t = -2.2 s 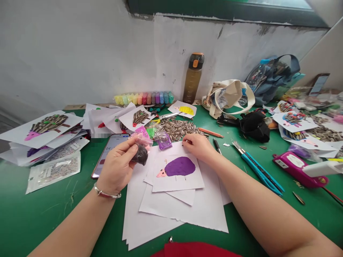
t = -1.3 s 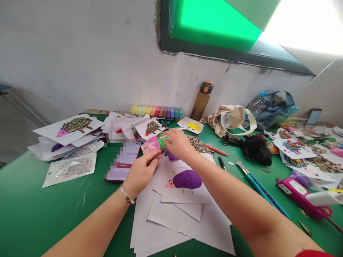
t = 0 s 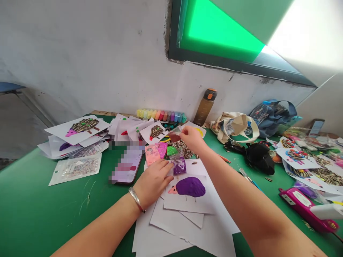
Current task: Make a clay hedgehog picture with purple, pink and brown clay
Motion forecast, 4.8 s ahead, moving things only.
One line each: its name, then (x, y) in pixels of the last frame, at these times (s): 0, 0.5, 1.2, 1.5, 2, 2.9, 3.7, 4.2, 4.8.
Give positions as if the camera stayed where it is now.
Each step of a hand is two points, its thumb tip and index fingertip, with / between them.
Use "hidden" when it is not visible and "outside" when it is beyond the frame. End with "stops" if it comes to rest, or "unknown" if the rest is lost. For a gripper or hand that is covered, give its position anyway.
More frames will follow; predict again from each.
bag of brown clay: (175, 136) (182, 163) (185, 165) (184, 166) (186, 170) (184, 169) (183, 168) (182, 167) (179, 161)
left hand: (173, 176)/(177, 166) (185, 169)/(174, 149) (195, 168)/(193, 172) (192, 171)/(188, 175) (193, 171)/(188, 178) (194, 178)/(186, 180) (190, 175)/(189, 176) (189, 175)/(188, 173) (186, 165)/(184, 163)
right hand: (182, 135)/(182, 136) (193, 164)/(195, 166) (196, 166)/(195, 168) (194, 167)/(195, 172) (197, 167)/(199, 172) (193, 179)/(189, 177) (198, 177)/(190, 176) (197, 175)/(199, 176) (202, 159)/(203, 161)

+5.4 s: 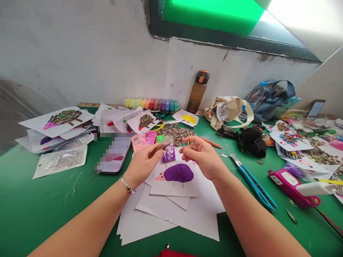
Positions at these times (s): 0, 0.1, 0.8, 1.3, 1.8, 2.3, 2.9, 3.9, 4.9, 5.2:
small brown clay piece: (182, 151) (181, 151) (181, 150) (178, 152) (172, 158) stops
left hand: (166, 151)/(167, 145) (165, 150)/(167, 146) (163, 153)/(164, 148) (167, 157)/(169, 147) (175, 158)/(179, 159) (173, 155)/(170, 167) (174, 157)/(173, 166) (174, 157)/(172, 167) (172, 155)/(171, 163) (174, 158)/(172, 163)
right hand: (183, 149)/(183, 143) (183, 148)/(181, 147) (180, 150)/(180, 155) (178, 152)/(177, 157) (175, 161)/(167, 160) (172, 162)/(166, 156) (173, 160)/(167, 163) (174, 160)/(171, 163) (175, 160)/(170, 164) (174, 162)/(168, 160)

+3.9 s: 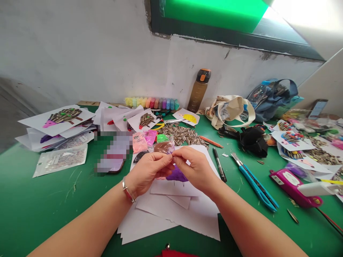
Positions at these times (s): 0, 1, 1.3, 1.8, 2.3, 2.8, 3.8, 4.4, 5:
left hand: (175, 156)/(173, 166) (173, 155)/(172, 163) (175, 157)/(173, 162) (174, 156)/(172, 165) (173, 154)/(175, 165) (173, 154)/(171, 163) (172, 153)/(172, 163) (174, 155)/(173, 165) (172, 157)/(171, 160)

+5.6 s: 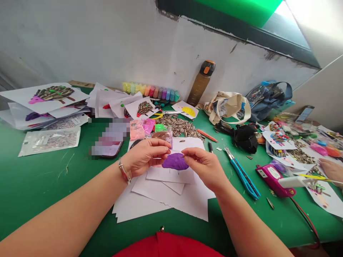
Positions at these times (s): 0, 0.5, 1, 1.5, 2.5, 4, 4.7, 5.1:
small brown clay piece: (183, 154) (181, 153) (179, 154) (178, 158) (179, 160) (180, 157) (178, 171) (178, 172)
small brown clay piece: (170, 148) (175, 155) (176, 155) (176, 158) (178, 159) (175, 154) stops
left hand: (172, 149)/(171, 148) (177, 158)/(178, 155) (181, 156)/(178, 162) (182, 158)/(177, 165) (181, 158)/(176, 168) (179, 153)/(176, 161) (178, 153)/(172, 161) (178, 153)/(172, 162)
right hand: (186, 157)/(182, 154) (183, 156)/(180, 153) (184, 155)/(179, 155) (181, 161)/(178, 160) (179, 162)/(177, 163) (183, 159)/(181, 161) (180, 169)/(178, 174) (180, 171)/(178, 175)

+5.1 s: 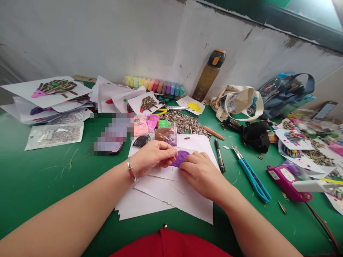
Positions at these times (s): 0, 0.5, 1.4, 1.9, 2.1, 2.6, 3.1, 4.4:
right hand: (184, 169)/(181, 173) (193, 169)/(181, 171) (193, 178)/(181, 182) (192, 177)/(179, 182) (197, 176)/(182, 177) (196, 176)/(181, 179) (194, 177)/(180, 180) (185, 158)/(180, 158)

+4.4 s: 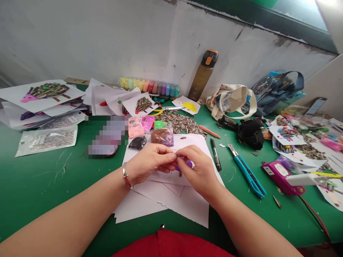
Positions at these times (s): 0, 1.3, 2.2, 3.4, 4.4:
purple hedgehog picture card: (175, 172) (175, 172) (170, 166) (171, 163) (172, 161)
small brown clay piece: (176, 156) (172, 168) (170, 173) (169, 172) (172, 168)
left hand: (181, 155)/(178, 161) (171, 147)/(168, 152) (171, 148)/(169, 152) stops
right hand: (181, 159)/(175, 159) (175, 168)/(176, 175) (176, 177)/(175, 182) (178, 174)/(170, 175) (181, 172)/(172, 174)

